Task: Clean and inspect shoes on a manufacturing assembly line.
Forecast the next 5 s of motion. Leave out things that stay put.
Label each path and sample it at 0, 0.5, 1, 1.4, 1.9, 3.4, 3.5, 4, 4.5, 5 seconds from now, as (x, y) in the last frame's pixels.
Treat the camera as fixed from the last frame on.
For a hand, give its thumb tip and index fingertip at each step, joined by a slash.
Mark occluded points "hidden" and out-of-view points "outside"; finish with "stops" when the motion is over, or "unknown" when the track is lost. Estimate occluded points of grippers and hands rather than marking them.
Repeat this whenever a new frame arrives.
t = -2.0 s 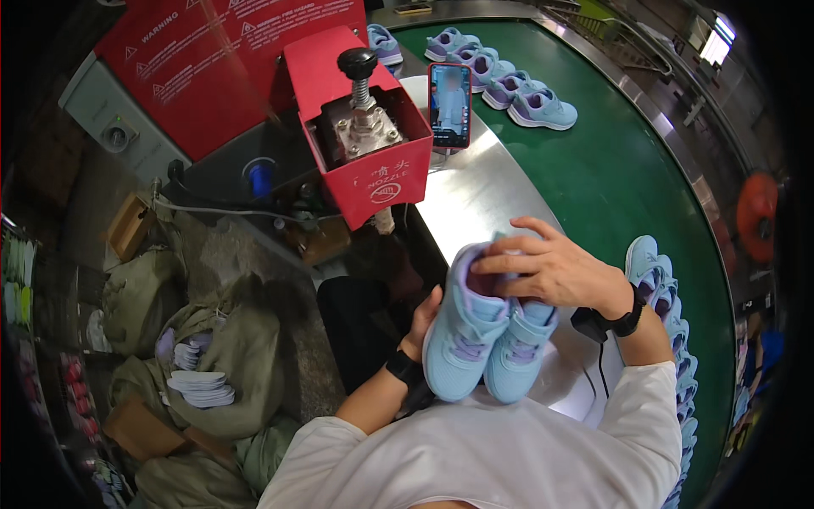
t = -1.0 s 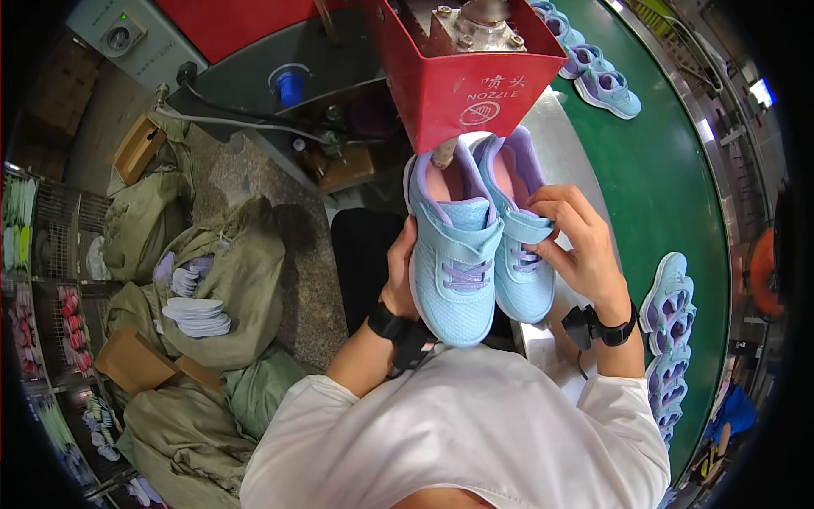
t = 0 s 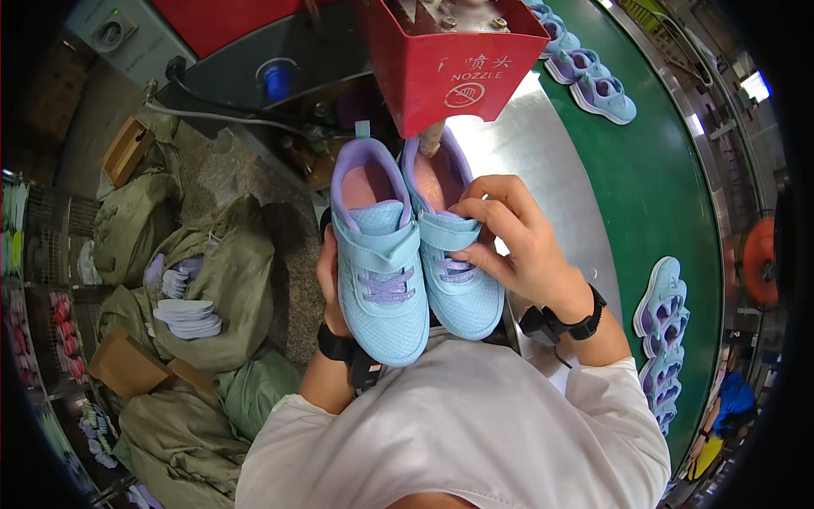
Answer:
pair of light blue sneakers: (415, 239) (404, 257) (494, 331) (662, 261) (670, 308) stops
left hand: (326, 222)/(375, 194) (330, 240)/(379, 222) (439, 282)/(487, 279) (488, 284)/(537, 286) (528, 322)/(550, 320) (588, 288)/(591, 252) (583, 267)/(586, 228) (581, 246)/(578, 198) (577, 248)/(567, 192) (505, 265)/(495, 210)
right hand: (455, 253)/(457, 213) (466, 252)/(455, 235) (542, 310)/(526, 299) (662, 282)/(666, 287) (593, 283)/(590, 282) (593, 260)/(587, 265) (591, 257)/(585, 263) (591, 247)/(585, 252) (587, 247)/(581, 252) (586, 253)/(581, 260)

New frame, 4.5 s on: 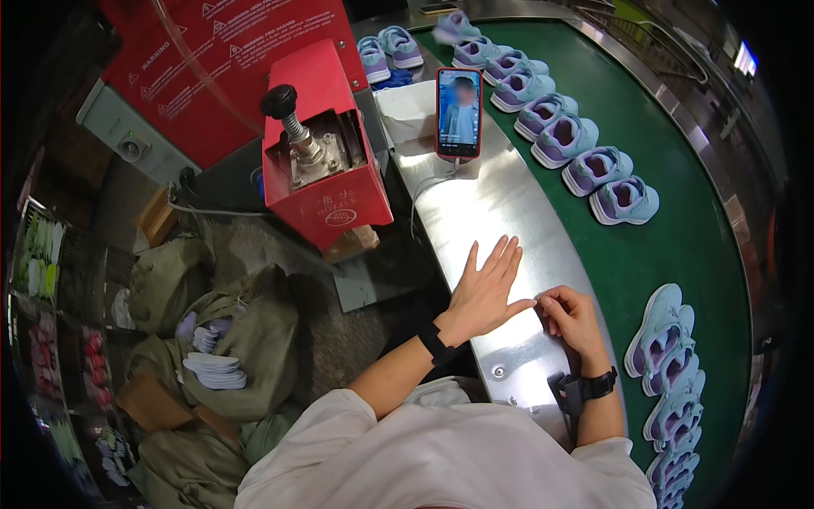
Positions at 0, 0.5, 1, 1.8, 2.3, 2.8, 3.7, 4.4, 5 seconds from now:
left hand: (533, 303)/(517, 248) (460, 327)/(443, 277) (355, 404)/(355, 392) (351, 372)/(357, 367) (366, 367)/(369, 360) (391, 340)/(384, 308) (514, 298)/(505, 256) (504, 297)/(495, 258) (506, 293)/(497, 256)
right hand: (545, 300)/(541, 306) (546, 306)/(542, 313) (524, 319)/(523, 320) (499, 283)/(502, 284) (490, 321)/(490, 318) (484, 331)/(485, 326) (492, 314)/(495, 312) (485, 316)/(486, 315) (502, 309)/(501, 307)

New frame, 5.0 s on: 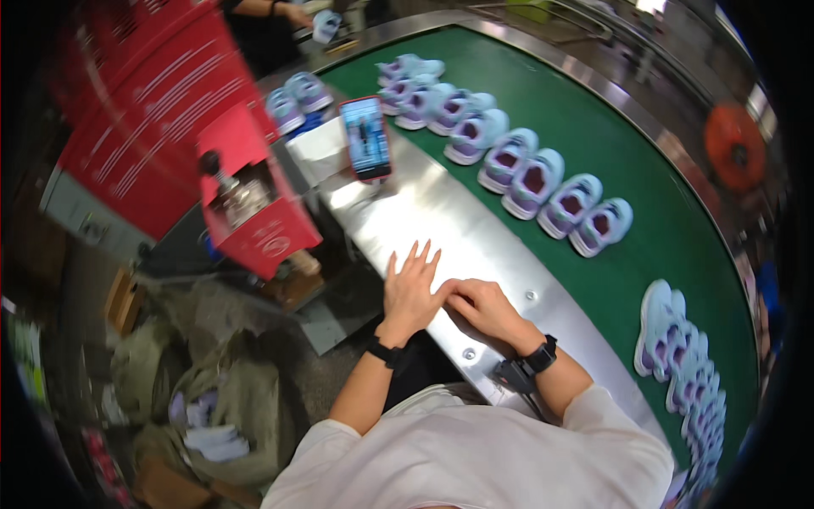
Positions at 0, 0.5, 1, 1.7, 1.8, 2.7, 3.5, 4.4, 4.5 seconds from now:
pair of light blue sneakers: (585, 216) (583, 225) (596, 258) (390, 365) (383, 366) (293, 317) (270, 391) (345, 370) (356, 365)
left hand: (455, 283)/(436, 253) (450, 283)/(432, 250) (443, 286)/(427, 252) (351, 305)/(420, 295) (347, 313)/(413, 299) (278, 287)/(331, 260) (255, 333)/(296, 316) (348, 306)/(402, 305) (356, 300)/(414, 302)
right hand: (454, 297)/(454, 296) (577, 215)/(599, 223) (607, 277)/(620, 281) (445, 323)/(426, 318) (434, 326)/(415, 319) (378, 301)/(367, 275) (347, 356)/(328, 335) (420, 328)/(399, 325) (444, 323)/(427, 320)

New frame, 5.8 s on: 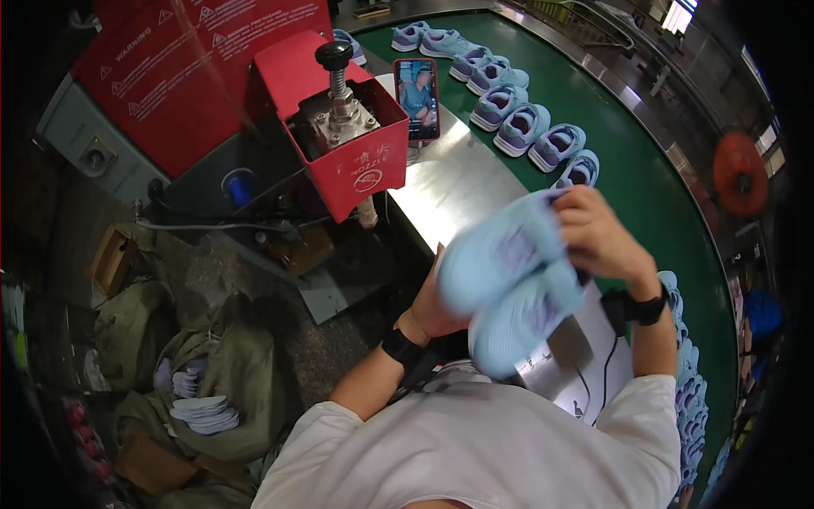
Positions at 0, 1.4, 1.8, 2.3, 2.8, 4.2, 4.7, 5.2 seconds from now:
pair of light blue sneakers: (511, 280) (396, 274) (366, 278) (394, 309) (623, 237) (664, 294) stops
pair of light blue sneakers: (566, 158) (566, 158) (566, 158) (566, 158) (566, 158) (615, 222) (624, 234) (543, 223)
left hand: (441, 249)/(502, 256) (322, 254)/(369, 231) (280, 259)/(324, 228) (328, 277)/(370, 261) (438, 241)/(491, 254) (449, 263)/(483, 255) (453, 268)/(485, 258) (432, 243)/(494, 253)
right hand: (565, 259)/(556, 244) (432, 280)/(420, 258) (409, 287)/(395, 267) (432, 288)/(413, 274) (635, 269)/(642, 274) (624, 246)/(635, 255) (630, 246)/(637, 250) (600, 224)/(590, 207)

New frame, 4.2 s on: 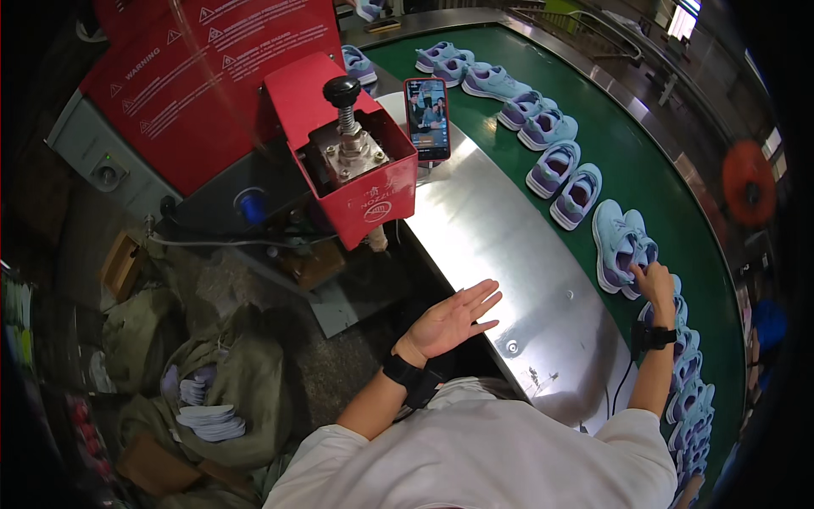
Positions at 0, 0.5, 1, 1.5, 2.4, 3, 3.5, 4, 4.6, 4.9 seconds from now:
pair of light blue sneakers: (623, 248) (633, 258) (550, 261) (404, 298) (398, 316) (373, 327) (453, 337) (658, 296) (662, 321) (662, 321)
pair of light blue sneakers: (565, 182) (565, 182) (565, 182) (565, 182) (565, 182) (565, 182) (565, 182) (565, 182) (634, 233) (517, 312)
left hand: (459, 290)/(493, 282) (463, 295)/(495, 285) (442, 271)/(503, 281) (362, 291)/(397, 268) (355, 300)/(393, 281) (311, 331)/(344, 303) (407, 291)/(457, 292) (466, 279)/(503, 287) (469, 290)/(503, 294) (447, 271)/(511, 283)
right hand: (633, 269)/(644, 276) (640, 268)/(647, 272) (608, 251)/(598, 236) (449, 308)/(439, 267) (441, 312)/(434, 287) (413, 330)/(403, 299) (504, 306)/(482, 299) (672, 295)/(673, 302) (640, 249)/(647, 253) (576, 284)/(563, 274)

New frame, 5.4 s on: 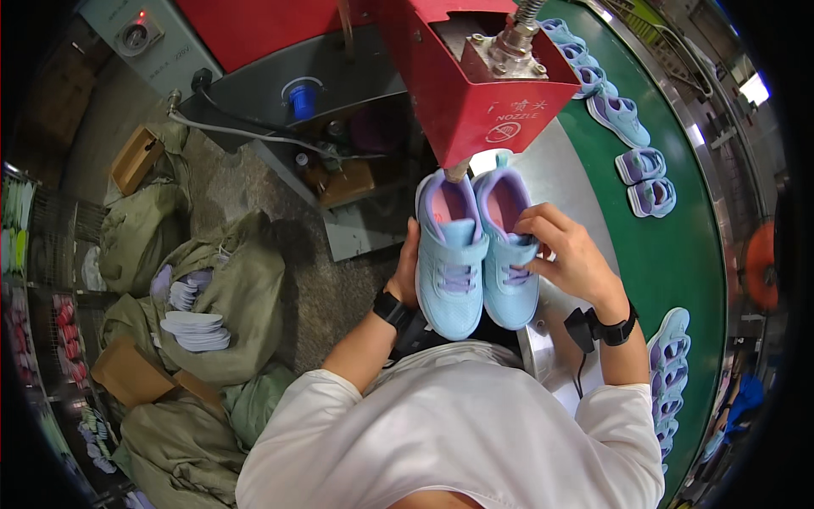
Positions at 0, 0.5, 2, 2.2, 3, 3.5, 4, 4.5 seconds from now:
pair of light blue sneakers: (477, 248) (482, 242) (515, 296) (585, 308) hidden hidden hidden hidden
pair of light blue sneakers: (646, 181) (646, 181) (646, 181) (646, 181) (662, 226) (650, 255) (663, 244) (493, 274)
left hand: (405, 215)/(466, 216) (399, 201)/(469, 199) (457, 229)/(504, 244) (554, 242)/(579, 266) (537, 236)/(556, 240) (529, 238)/(549, 239) (528, 233)/(557, 253) (423, 236)/(482, 241)
right hand: (526, 264)/(520, 234) (544, 250)/(542, 227) (552, 276)/(530, 257) (606, 300)/(599, 284) (679, 224)/(683, 241) (654, 274)/(658, 281) (671, 280)/(673, 279) (549, 269)/(552, 239)

